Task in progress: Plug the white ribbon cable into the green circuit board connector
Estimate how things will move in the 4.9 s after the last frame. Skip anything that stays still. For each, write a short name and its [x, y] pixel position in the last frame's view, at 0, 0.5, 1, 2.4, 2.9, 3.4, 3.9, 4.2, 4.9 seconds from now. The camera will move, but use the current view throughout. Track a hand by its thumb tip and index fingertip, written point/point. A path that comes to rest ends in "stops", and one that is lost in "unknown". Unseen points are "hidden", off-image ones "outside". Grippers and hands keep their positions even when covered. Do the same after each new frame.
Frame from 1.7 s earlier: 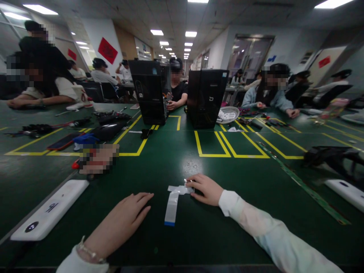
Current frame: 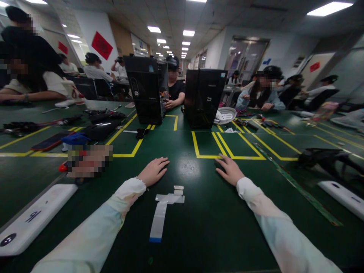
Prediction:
white ribbon cable with blue tip: [162, 208] [162, 208] [162, 208] [162, 208] [162, 208] [161, 196] [170, 197] [178, 199] [180, 199]
long green circuit board: [283, 172] [283, 172] [274, 172] [219, 170] [179, 171] [170, 173] [170, 173] [169, 175] [168, 176]
left hand: [167, 169]/[170, 162] [166, 169]/[169, 162] [166, 169]/[169, 162] [148, 161]/[146, 157] [156, 159]/[154, 156] [184, 211]/[190, 199] [193, 204]/[196, 193] [191, 206]/[194, 191] [192, 207]/[191, 190]
right hand: [217, 169]/[216, 160] [260, 161]/[270, 161] [260, 168]/[268, 166] [231, 181]/[231, 172] [194, 185]/[192, 172] [195, 187]/[190, 175] [196, 188]/[191, 174] [196, 192]/[192, 176] [195, 190]/[190, 179]

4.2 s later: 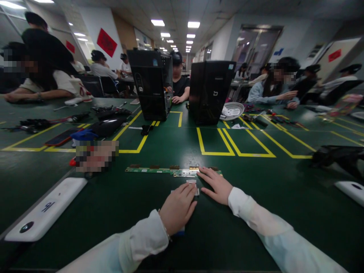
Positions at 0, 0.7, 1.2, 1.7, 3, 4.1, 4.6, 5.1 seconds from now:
white ribbon cable with blue tip: [183, 195] [185, 195] [184, 196] [184, 195] [179, 200] [212, 200] [251, 183] [269, 186]
long green circuit board: [173, 171] [173, 172] [172, 173] [172, 173] [172, 175] [228, 183] [274, 184] [288, 183]
left hand: [196, 202]/[199, 188] [197, 204]/[196, 186] [195, 200]/[195, 185] [195, 200]/[197, 185] [148, 209]/[153, 193] stops
right hand: [201, 189]/[197, 173] [200, 187]/[195, 175] [200, 188]/[194, 176] [200, 188]/[195, 176] [196, 192]/[187, 185] [233, 215]/[229, 198] [269, 202]/[270, 192] [286, 208]/[291, 200]

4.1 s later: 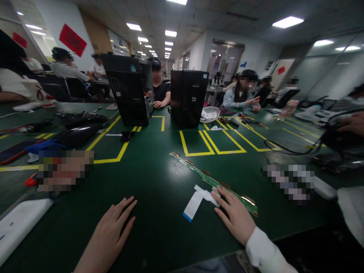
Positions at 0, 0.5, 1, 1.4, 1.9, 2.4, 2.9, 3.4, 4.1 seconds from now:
white ribbon cable with blue tip: [197, 198] [229, 177] [243, 177] [244, 178] [244, 179] [243, 180] [242, 175] [231, 181] [168, 209]
long green circuit board: [208, 179] [245, 175] [255, 172] [255, 171] [258, 172] stops
right hand: [216, 208]/[211, 194] [243, 191]/[244, 182] [256, 193]/[259, 186] [255, 190]/[261, 186] [254, 193]/[258, 186] [251, 192]/[257, 184] [251, 185]/[256, 179] [242, 189]/[242, 180] [183, 211]/[174, 193]

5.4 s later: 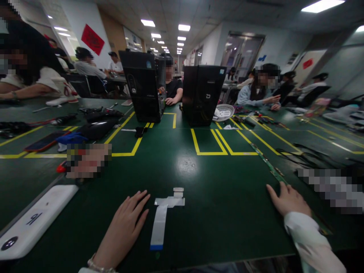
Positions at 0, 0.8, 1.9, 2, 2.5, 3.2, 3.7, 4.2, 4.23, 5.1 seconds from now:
white ribbon cable with blue tip: [162, 212] [162, 212] [162, 212] [162, 212] [162, 212] [162, 212] [162, 212] [172, 203] [172, 203] [176, 197]
long green circuit board: [279, 177] [268, 172] [231, 175] [231, 176] [207, 172] [164, 175] [164, 176] [166, 174] stops
right hand: [269, 184]/[282, 183] [262, 179]/[269, 174] [252, 193]/[253, 180] [253, 192]/[255, 181] [230, 188]/[230, 174] [192, 186]/[192, 173] [196, 185]/[190, 175] [194, 188]/[189, 177] stops

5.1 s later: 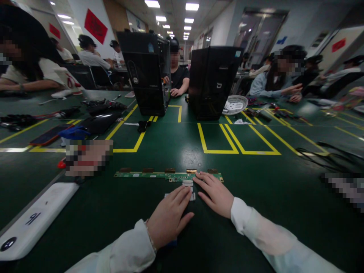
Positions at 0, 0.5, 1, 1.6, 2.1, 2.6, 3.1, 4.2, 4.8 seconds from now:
white ribbon cable with blue tip: [180, 200] [180, 199] [180, 199] [180, 199] [180, 199] [178, 201] [173, 206] stops
left hand: [193, 214]/[194, 193] [193, 213]/[194, 192] [193, 211]/[194, 191] [190, 209]/[194, 192] [190, 208]/[194, 190] [187, 201]/[192, 191] [163, 198]/[169, 194] [90, 169]/[89, 165] [91, 169]/[89, 165]
right hand: [200, 193]/[192, 179] [200, 193]/[192, 179] [200, 193]/[193, 180] [201, 194]/[193, 179] [201, 194]/[193, 180] [200, 194]/[193, 179] [207, 196]/[199, 183] [225, 218]/[221, 199] [225, 217]/[221, 199]

